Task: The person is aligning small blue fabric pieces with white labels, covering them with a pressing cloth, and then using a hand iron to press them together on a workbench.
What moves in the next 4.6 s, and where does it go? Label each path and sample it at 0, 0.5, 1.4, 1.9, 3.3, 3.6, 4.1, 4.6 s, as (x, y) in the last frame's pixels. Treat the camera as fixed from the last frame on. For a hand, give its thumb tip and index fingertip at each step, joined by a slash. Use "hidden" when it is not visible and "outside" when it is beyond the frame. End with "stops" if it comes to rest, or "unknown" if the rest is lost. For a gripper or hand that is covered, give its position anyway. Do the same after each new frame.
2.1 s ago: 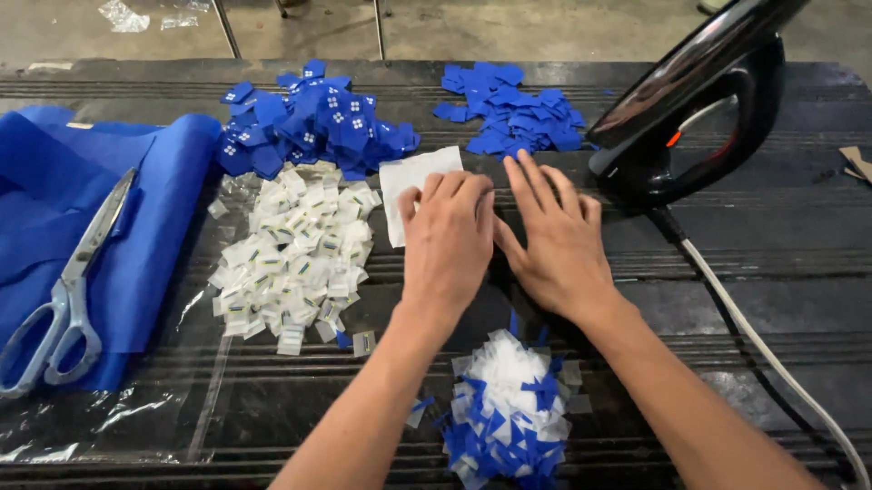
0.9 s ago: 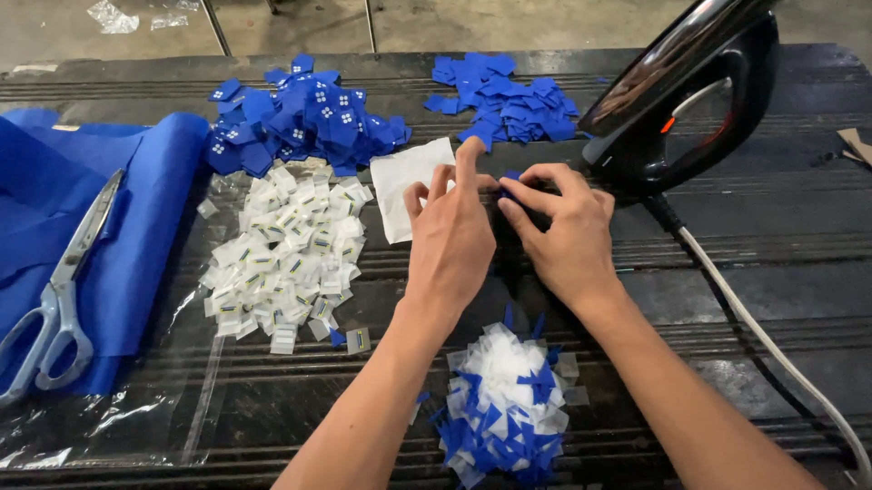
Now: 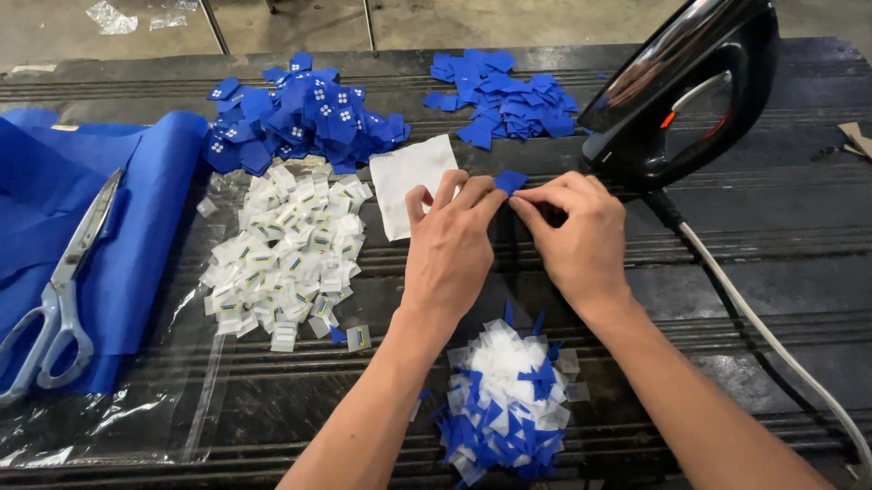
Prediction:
small blue fabric piece: (510, 181) (503, 182) (498, 205) (495, 205) (493, 222) stops
white pressing cloth: (411, 182) (411, 182) (411, 182) (411, 182) (429, 183) (422, 184) stops
left hand: (469, 209)/(504, 204) (465, 208)/(499, 200) (466, 214)/(497, 213) (463, 213)/(494, 210) (442, 208)/(454, 176) (419, 227)/(429, 196) (321, 280)/(313, 253) (302, 276)/(301, 254)
right hand: (514, 198)/(517, 193) (545, 178)/(550, 186) (513, 352)/(505, 342) (509, 339)/(496, 345) (499, 218)/(502, 203) (507, 204)/(504, 194) (334, 271)/(322, 256) (332, 253)/(326, 257)

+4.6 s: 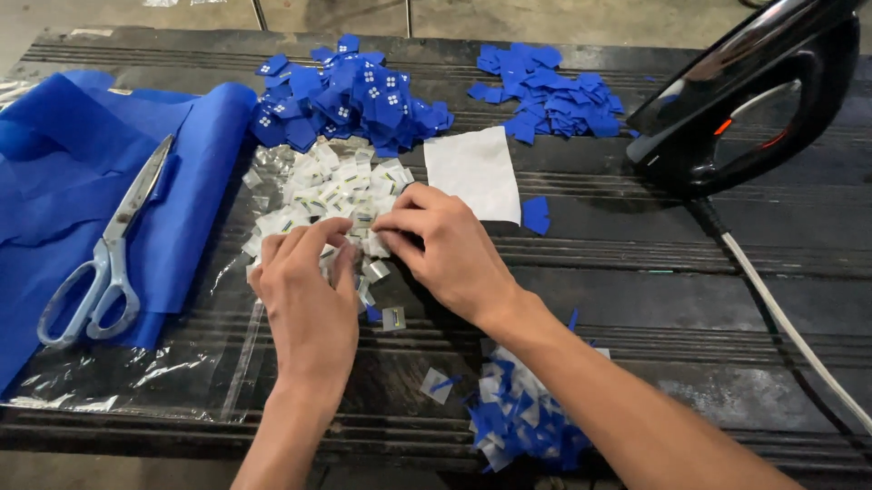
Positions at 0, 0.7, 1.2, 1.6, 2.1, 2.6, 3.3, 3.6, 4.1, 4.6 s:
clear label with four white dots: hidden (410, 203) (367, 218) (400, 207) (406, 216) (528, 178) (567, 197) (567, 191) (541, 201) (545, 205)
left hand: (347, 252)/(348, 230) (324, 230)/(329, 209) (364, 235)/(348, 193) (326, 228)/(325, 200) (334, 201)/(342, 180) (522, 183)/(519, 161) (560, 197)/(543, 171) (539, 193)/(543, 187) (530, 217)/(531, 207) (528, 219)/(531, 208)
right hand: (380, 231)/(372, 234) (411, 200)/(398, 195) (379, 224)/(371, 217) (407, 208)/(399, 205) (413, 214)/(408, 213) (529, 189)/(533, 172) (567, 213)/(570, 197) (572, 203)/(573, 189) (555, 206)/(545, 195) (558, 203)/(553, 186)

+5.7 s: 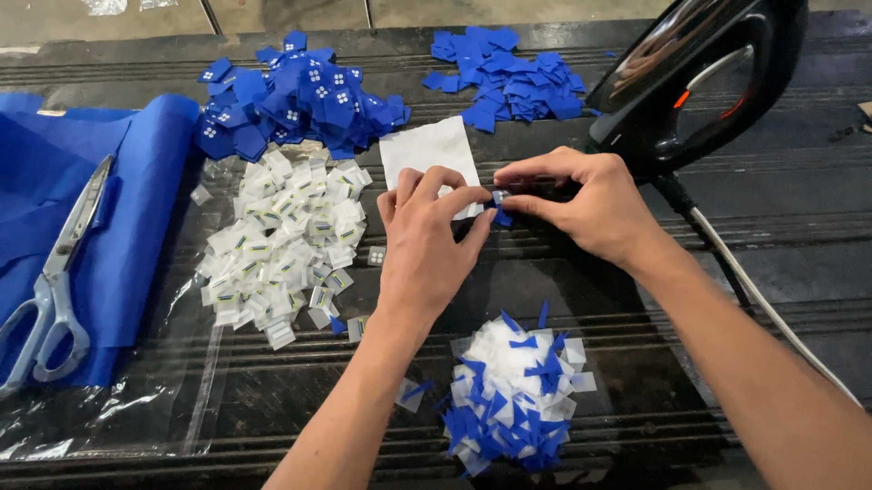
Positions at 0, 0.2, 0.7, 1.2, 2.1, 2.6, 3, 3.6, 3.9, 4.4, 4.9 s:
white pressing cloth: (429, 159) (429, 159) (429, 159) (429, 159) (429, 159) (432, 161) (419, 160) (499, 162) (509, 196) (506, 210) (501, 223)
left hand: (489, 213)/(489, 200) (488, 211)/(488, 202) (488, 211)/(490, 201) (488, 211)/(488, 202) (490, 211)/(490, 203) (474, 229)/(479, 182) (437, 201)/(453, 180) (435, 176)/(438, 142) (458, 176)/(451, 152) (466, 184)/(445, 155) (476, 183)/(468, 159)
right hand: (499, 204)/(495, 172) (501, 205)/(498, 180) (502, 198)/(499, 175) (501, 204)/(500, 177) (505, 188)/(507, 160) (536, 154)/(527, 149) (540, 148)/(529, 154) (579, 144)/(530, 140) (569, 161)/(539, 181) (539, 167)/(536, 199) (531, 181)/(531, 174)

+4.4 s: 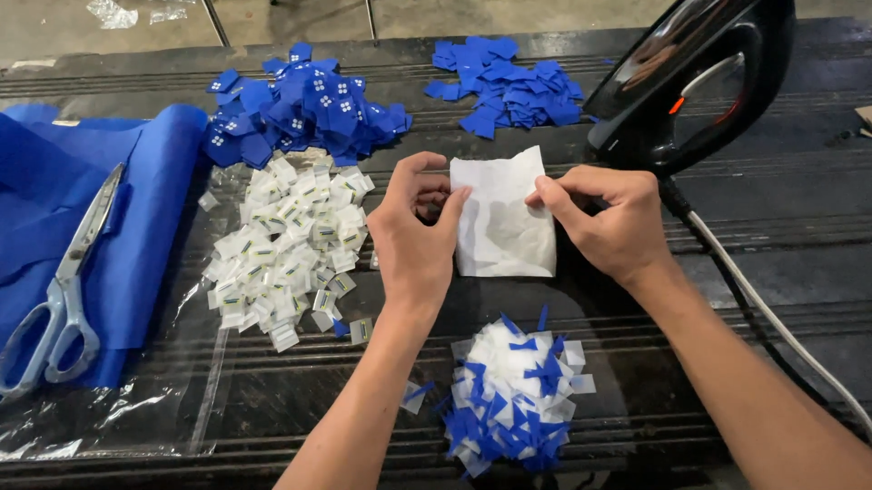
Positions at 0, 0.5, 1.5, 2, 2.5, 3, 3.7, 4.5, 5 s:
black hand iron: (695, 84) (695, 84) (695, 84) (697, 55) (623, 138) (651, 211) (650, 211) (651, 212) (660, 214)
left hand: (464, 190)/(443, 162) (473, 189)/(466, 166) (484, 219)/(482, 209) stops
right hand: (534, 172)/(532, 204) (527, 187)/(527, 180) (725, 99)/(780, 131) (738, 61)/(737, 87) (612, 71)/(656, 97) (597, 125)/(659, 172) (592, 140)/(649, 177) (589, 144)/(649, 174) (602, 140)/(657, 174)

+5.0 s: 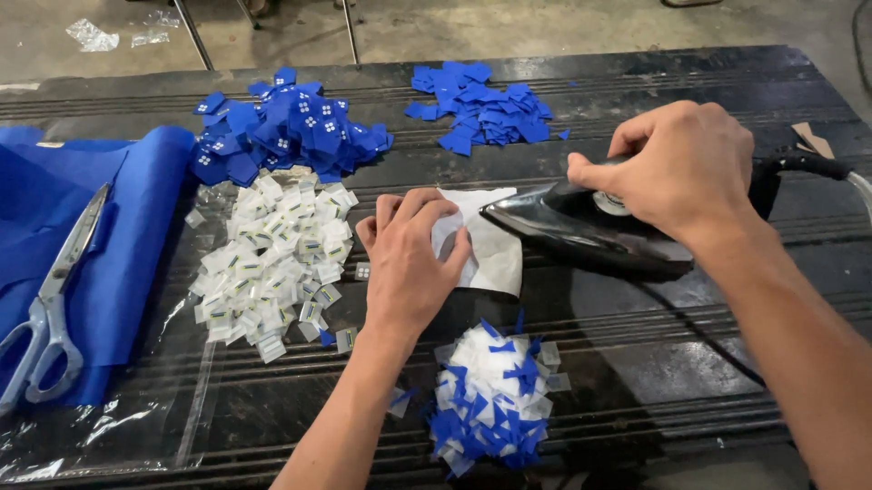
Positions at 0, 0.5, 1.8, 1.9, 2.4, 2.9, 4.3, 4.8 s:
white pressing cloth: (480, 241) (480, 241) (480, 241) (480, 241) (479, 240) (478, 240) (446, 189) (420, 213)
black hand iron: (621, 220) (621, 124) (640, 111) stops
left hand: (461, 233)/(456, 217) (461, 235)/(457, 218) (460, 231)/(457, 216) (463, 233)/(455, 219) (502, 295)/(482, 215) (475, 278)/(480, 223) (434, 218)/(444, 177) (463, 213)/(431, 217)
right hand: (568, 156)/(617, 185) (630, 57)/(677, 103) (649, 144)/(712, 133) (649, 165)/(705, 185) (535, 217)/(539, 181) (538, 217)/(537, 193) (487, 224)/(488, 211) (498, 212)/(495, 211)

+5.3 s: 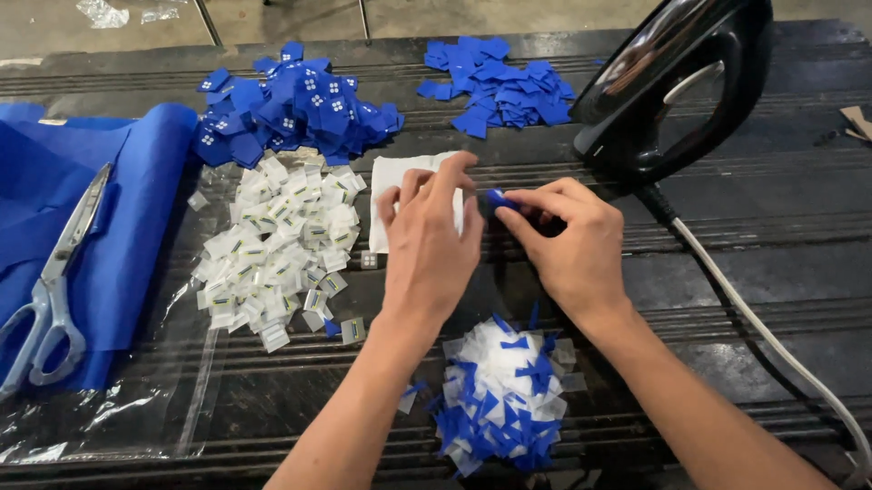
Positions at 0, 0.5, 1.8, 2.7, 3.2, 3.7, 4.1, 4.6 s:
clear label with four white dots: (500, 195) (493, 188) (498, 189) (517, 189) (491, 317) hidden hidden hidden
left hand: (466, 205)/(474, 164) (487, 203)/(480, 167) (489, 203)/(482, 159) (484, 200)/(477, 162) (470, 199)/(467, 169) (471, 199)/(467, 169) (476, 196)/(469, 164) (482, 198)/(470, 166)
right hand: (501, 209)/(505, 194) (499, 207)/(499, 191) (502, 198)/(504, 191) (528, 187)/(525, 178) (495, 313)/(496, 309) (484, 330)/(484, 315) (510, 191)/(508, 176) (494, 198)/(498, 190)

